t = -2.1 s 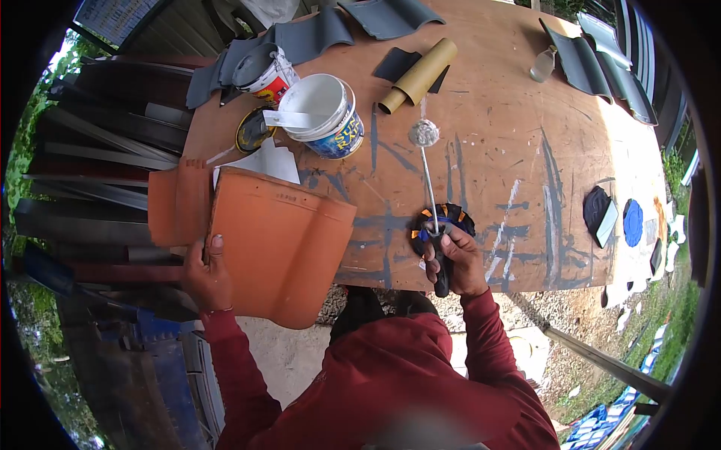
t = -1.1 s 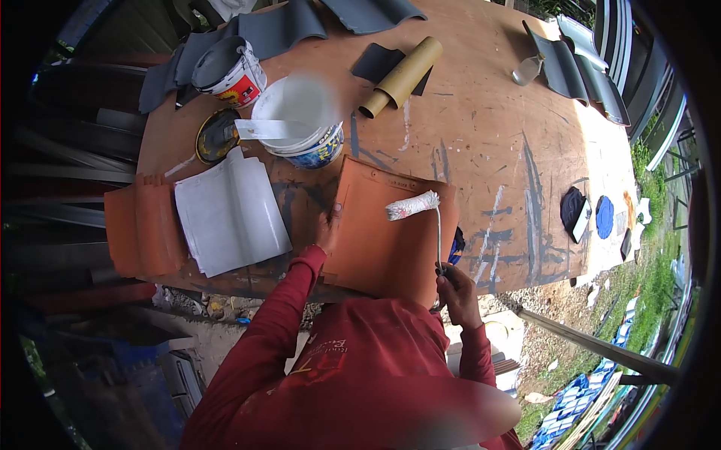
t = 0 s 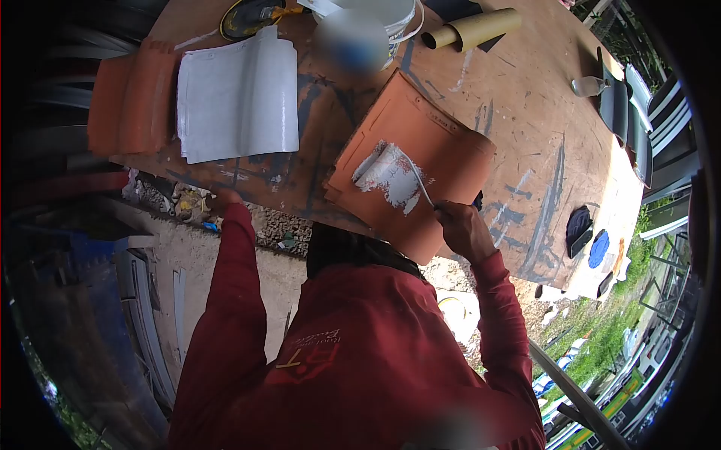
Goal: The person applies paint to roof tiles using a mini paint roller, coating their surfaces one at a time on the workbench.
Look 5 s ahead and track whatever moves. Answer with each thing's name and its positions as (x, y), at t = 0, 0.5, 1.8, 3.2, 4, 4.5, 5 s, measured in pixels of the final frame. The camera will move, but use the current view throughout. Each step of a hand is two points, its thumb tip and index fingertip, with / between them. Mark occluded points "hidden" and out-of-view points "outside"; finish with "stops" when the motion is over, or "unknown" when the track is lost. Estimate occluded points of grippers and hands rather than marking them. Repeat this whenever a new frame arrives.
mini paint roller: (418, 183) (406, 190) (400, 216) (490, 144) outside outside outside
right hand: (441, 214)/(438, 205) (430, 221)/(425, 214) (430, 252)/(426, 234) (521, 163)/(516, 168) outside outside outside

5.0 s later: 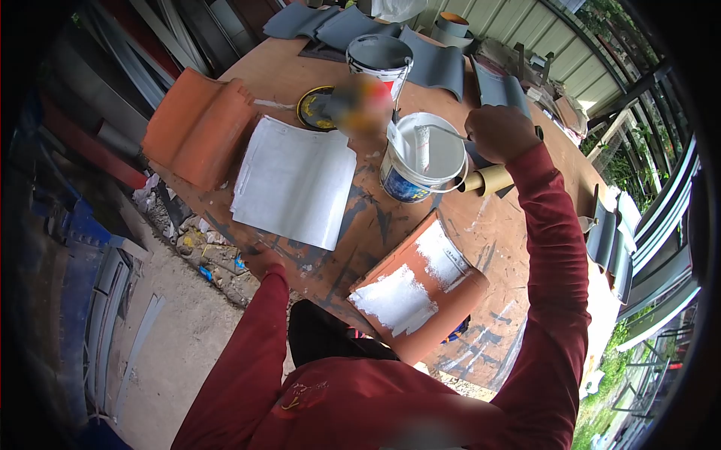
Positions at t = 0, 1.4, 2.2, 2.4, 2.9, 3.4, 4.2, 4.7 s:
mini paint roller: (448, 134) (421, 296) (437, 299) (424, 285) (417, 247) (449, 266) (474, 291) (468, 261)
right hand: (482, 132)/(480, 132) (456, 316)/(452, 308) (463, 315)/(461, 309) (445, 310)/(446, 300) (406, 271)/(409, 265) (430, 282)/(425, 278) (469, 320)/(470, 312) (490, 284)/(485, 285)

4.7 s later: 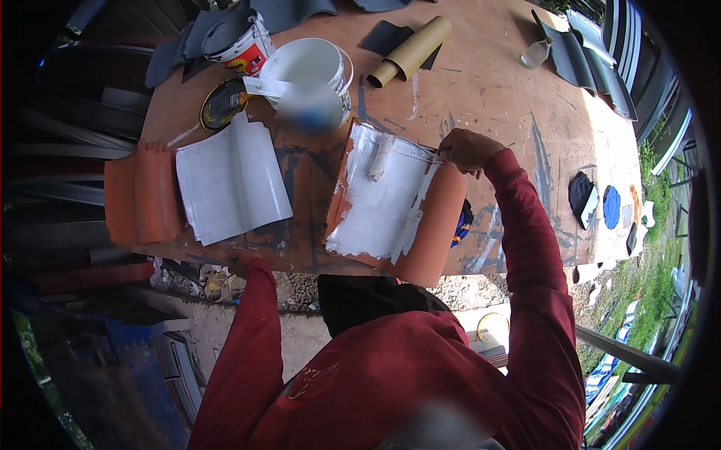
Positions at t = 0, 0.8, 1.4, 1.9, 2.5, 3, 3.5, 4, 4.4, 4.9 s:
mini paint roller: (412, 146) (436, 151) (451, 151) (453, 166) (398, 143) (411, 138) (342, 190) (332, 183) (336, 185) (383, 260)
right hand: (451, 156)/(449, 161) (470, 152)/(475, 158) (483, 176)/(478, 164) (487, 193)/(479, 181) (407, 179)/(410, 166) (404, 179)/(401, 172) (354, 233)/(357, 212) (336, 217)/(341, 205) (341, 220)/(344, 210) (424, 273)/(413, 261)

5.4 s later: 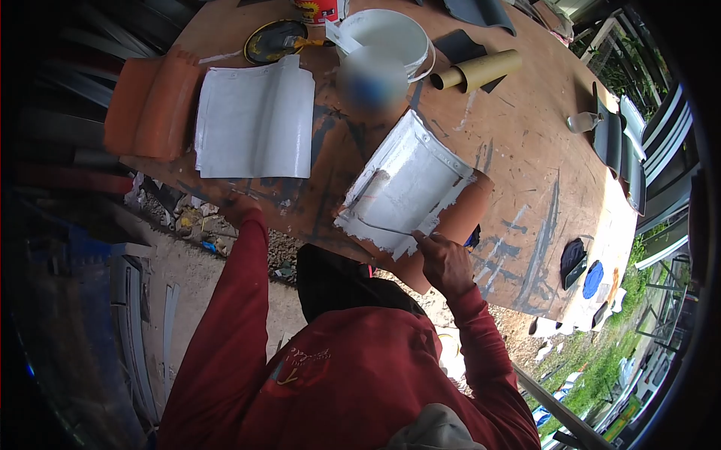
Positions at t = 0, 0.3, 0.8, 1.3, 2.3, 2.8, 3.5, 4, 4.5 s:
mini paint roller: (385, 227) (382, 227) (386, 220) (405, 222) (410, 189) (390, 200) (449, 199) (472, 211) (473, 217)
right hand: (428, 249)/(419, 233) (427, 253)/(416, 234) (435, 237)/(423, 224) (445, 240)/(436, 231) (453, 213)/(449, 203) (430, 222)/(425, 213) (481, 210)/(478, 204) (505, 222)/(501, 218) (505, 230)/(502, 224)

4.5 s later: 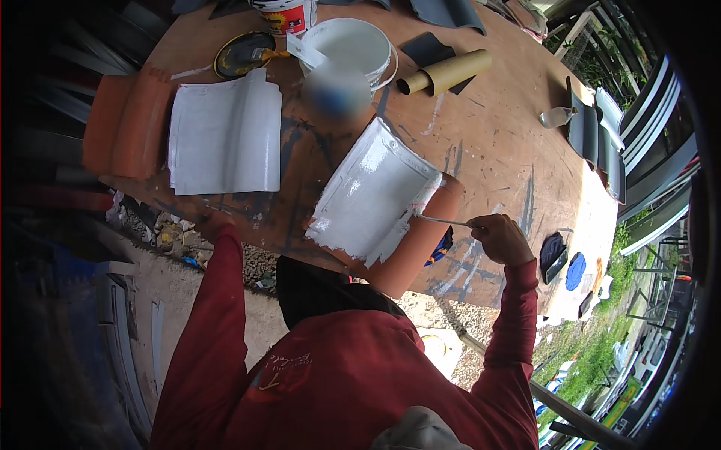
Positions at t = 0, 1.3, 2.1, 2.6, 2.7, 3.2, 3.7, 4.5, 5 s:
mini paint roller: (442, 220) (404, 265) (389, 267) (356, 253) (339, 243) (350, 246) (350, 234) (360, 231) (412, 268)
right hand: (475, 232)/(472, 226) (416, 311)/(411, 291) (420, 302)/(409, 286) (382, 290)/(376, 276) (367, 283)/(361, 270) (376, 284)/(368, 270) (376, 273)/(372, 257) (391, 260)/(383, 250) (442, 297)/(430, 289)

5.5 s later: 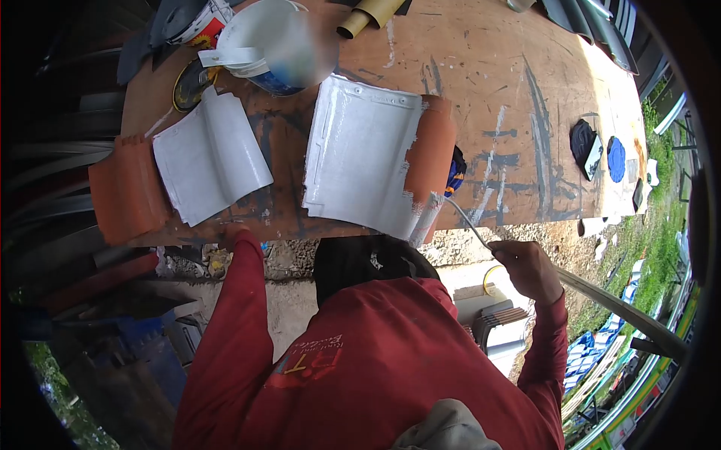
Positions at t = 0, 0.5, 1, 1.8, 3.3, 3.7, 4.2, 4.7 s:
mini paint roller: (464, 219) (441, 203) (430, 195) (455, 145) (430, 139) (420, 210) (428, 200) (430, 190)
right hand: (503, 253)/(492, 247) (430, 244)/(430, 230) (410, 237)/(411, 222) (446, 171)/(438, 168) (413, 172)/(425, 160) (399, 254)/(411, 240) (409, 244)/(416, 233) (414, 233)/(418, 223)

